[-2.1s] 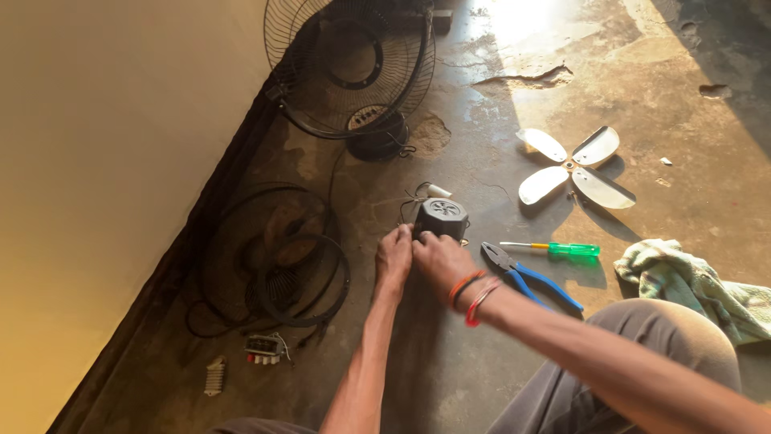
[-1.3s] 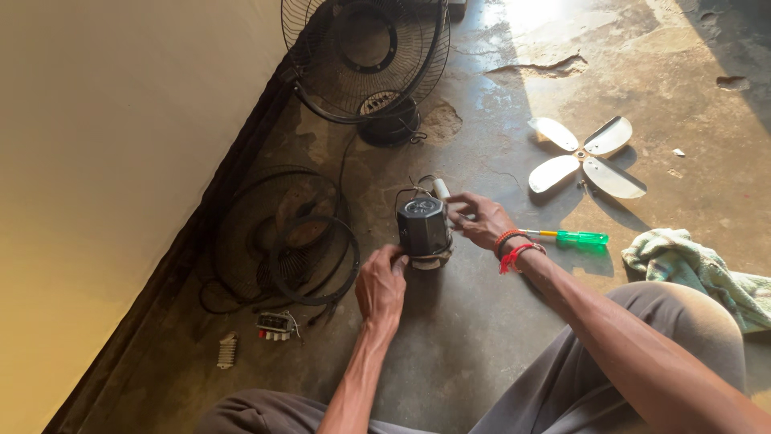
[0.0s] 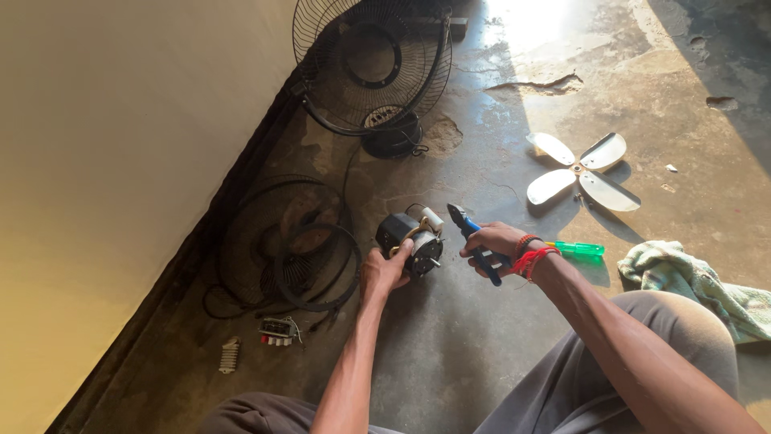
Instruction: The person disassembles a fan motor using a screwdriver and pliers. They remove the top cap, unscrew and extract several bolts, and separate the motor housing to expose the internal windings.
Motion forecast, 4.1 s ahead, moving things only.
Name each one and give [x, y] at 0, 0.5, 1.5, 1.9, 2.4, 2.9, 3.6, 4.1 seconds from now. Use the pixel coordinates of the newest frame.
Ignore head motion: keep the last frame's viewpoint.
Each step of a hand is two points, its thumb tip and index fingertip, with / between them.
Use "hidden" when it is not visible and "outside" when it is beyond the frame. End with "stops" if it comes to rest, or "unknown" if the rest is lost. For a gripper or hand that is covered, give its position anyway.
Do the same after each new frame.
fan motor body: [420, 251] [422, 248] [431, 289] [422, 271] [434, 261] stops
black plastic motor cap: [398, 234] [401, 228] [422, 257] [414, 248] [432, 239] stops
blue-handled pliers: [476, 242] [494, 235] [491, 278] stops
green-handled screwdriver: [566, 248] [566, 248] [514, 226] [463, 212] [447, 188] [447, 193] [442, 196] [433, 196]
left hand: [411, 241]/[391, 255] [414, 240]/[385, 238] [447, 274]/[400, 238] [439, 271]/[393, 230] [449, 264]/[413, 213] stops
right hand: [468, 247]/[469, 249] [502, 255]/[508, 242] [521, 231]/[519, 225] [467, 199]/[445, 195] [440, 205]/[436, 200] [444, 212]/[439, 188] [434, 211]/[438, 185] [426, 212]/[441, 141]

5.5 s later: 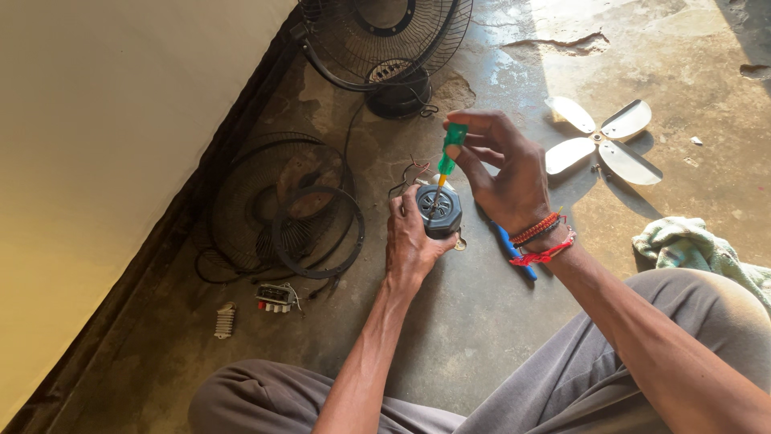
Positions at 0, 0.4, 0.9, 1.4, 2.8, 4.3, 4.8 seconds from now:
green-handled screwdriver: [447, 164] [444, 162] [437, 165] [438, 162] [440, 161] [441, 162] [480, 113]
right hand: [451, 152]/[455, 117] [446, 150]/[449, 116] [440, 155]/[441, 120] [440, 153]/[443, 118] [441, 151]/[452, 116] [442, 149]/[445, 111] [472, 123]/[487, 71]

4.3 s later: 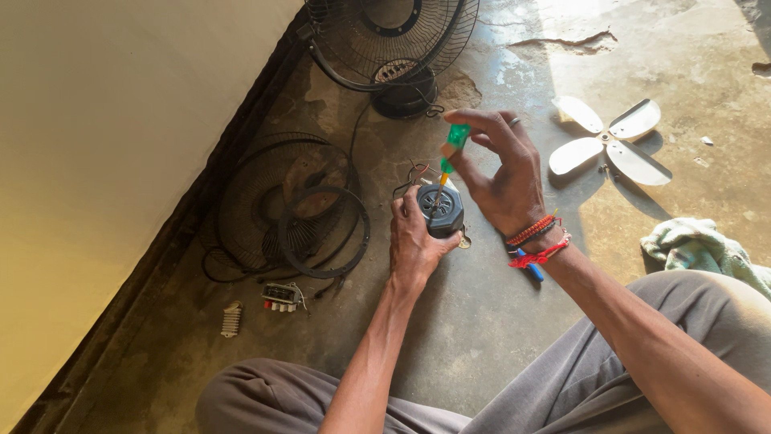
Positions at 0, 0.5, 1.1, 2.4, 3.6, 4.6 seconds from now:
fan motor body: [445, 235] [444, 236] [446, 234] hidden [426, 235] [425, 222]
black plastic motor cap: [441, 209] [439, 211] [442, 213] [436, 210] [441, 193] [508, 127]
green-handled screwdriver: [448, 163] [486, 114] hidden [499, 184] [521, 183] [521, 183]
left hand: [461, 238]/[417, 185] [459, 239]/[417, 188] [462, 238]/[419, 185] [458, 237]/[413, 187] [450, 243]/[407, 208] [445, 248]/[403, 212]
right hand: [449, 150]/[453, 112] [479, 124]/[495, 72] [440, 196]/[443, 191] [510, 176]/[501, 164] [441, 207]/[451, 160] [527, 122]/[522, 122]

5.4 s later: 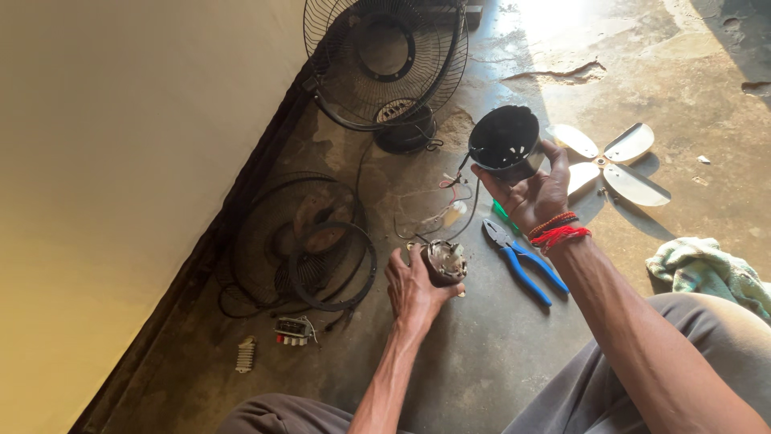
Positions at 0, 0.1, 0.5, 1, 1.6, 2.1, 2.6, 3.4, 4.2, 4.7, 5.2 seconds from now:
black plastic motor cap: [505, 142] [505, 141] [500, 142] [496, 152] [476, 156] [423, 159] [445, 148] [453, 180] [451, 123] [416, 175] [418, 169]
white capacitor with wires: [454, 213] [463, 201] [461, 201] [418, 240] [437, 217] [437, 196] [426, 203] [425, 211] hidden hidden [391, 218]
green-handled screwdriver: [504, 215] [504, 215] [504, 215] [504, 215] [504, 215] [504, 215] [504, 215] [504, 215] [504, 215] [502, 217] [512, 228]
left hand: [463, 290]/[416, 243] [463, 294]/[425, 246] [458, 196]/[430, 172] [426, 177]/[423, 184] [409, 159]/[419, 164] [393, 145]/[403, 149] [392, 131]/[409, 133] [433, 130]/[423, 144] [445, 150]/[443, 137] [402, 203]/[399, 170] [446, 160]/[458, 156]
right hand: [544, 139]/[497, 149] [544, 138]/[497, 144] [534, 140]/[488, 148] [543, 142]/[501, 140] [519, 139]/[490, 151] [480, 169]/[471, 169] [483, 159]/[461, 160] [485, 156]/[451, 168] [503, 173]/[505, 168] [495, 225]/[502, 213] [452, 221]/[450, 190]

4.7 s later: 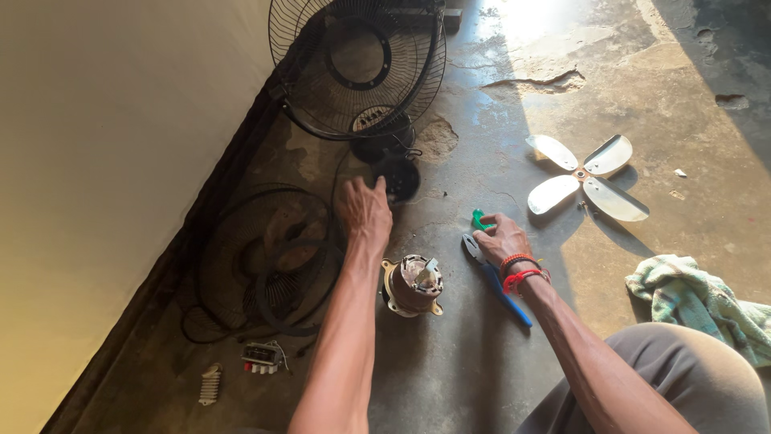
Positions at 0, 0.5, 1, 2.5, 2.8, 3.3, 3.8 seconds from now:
fan motor body: [413, 286] [413, 286] [417, 292] [384, 301] [379, 303] [386, 302] [407, 296]
green-handled screwdriver: [484, 224] [494, 243] stops
left hand: [383, 209]/[379, 175] [425, 167]/[438, 162] [438, 310]/[415, 250] [409, 323]/[370, 255] [400, 324]/[369, 263] [404, 326]/[380, 262] [401, 314]/[404, 257]
right hand: [478, 230]/[485, 217] [434, 228]/[430, 197] [493, 262]/[511, 247] [499, 276]/[512, 252] [490, 278]/[512, 253] [483, 278]/[508, 256] [502, 248]/[520, 233]

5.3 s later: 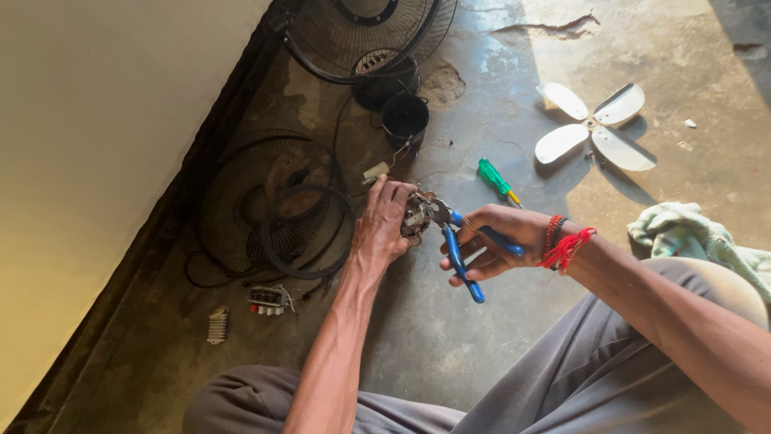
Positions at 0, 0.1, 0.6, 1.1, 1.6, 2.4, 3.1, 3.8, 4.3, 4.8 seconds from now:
fan motor body: [414, 215] [414, 214] [416, 218] [436, 218] [436, 214] [416, 231] [414, 221] [413, 222] [410, 219] [410, 215]
blue-handled pliers: [464, 237] [463, 237] [463, 240] [490, 234] [482, 227] [504, 219] [504, 219] [476, 215] [460, 231] [461, 253]
left hand: [401, 240]/[413, 191] [399, 240]/[413, 191] [396, 237]/[416, 195] [419, 230]/[440, 197] [415, 238]/[436, 196] [426, 235]/[386, 202] [428, 236]/[408, 190] [424, 229]/[390, 190] [421, 225]/[382, 184] [419, 229]/[391, 186]
right hand: [456, 238]/[452, 251] [456, 238]/[452, 251] [462, 249]/[461, 261] [491, 246]/[493, 249] [460, 200]/[471, 208] [430, 209]/[444, 220] [428, 213]/[433, 216] [490, 246]/[504, 206] [450, 235]/[456, 242] [467, 260]/[461, 272]

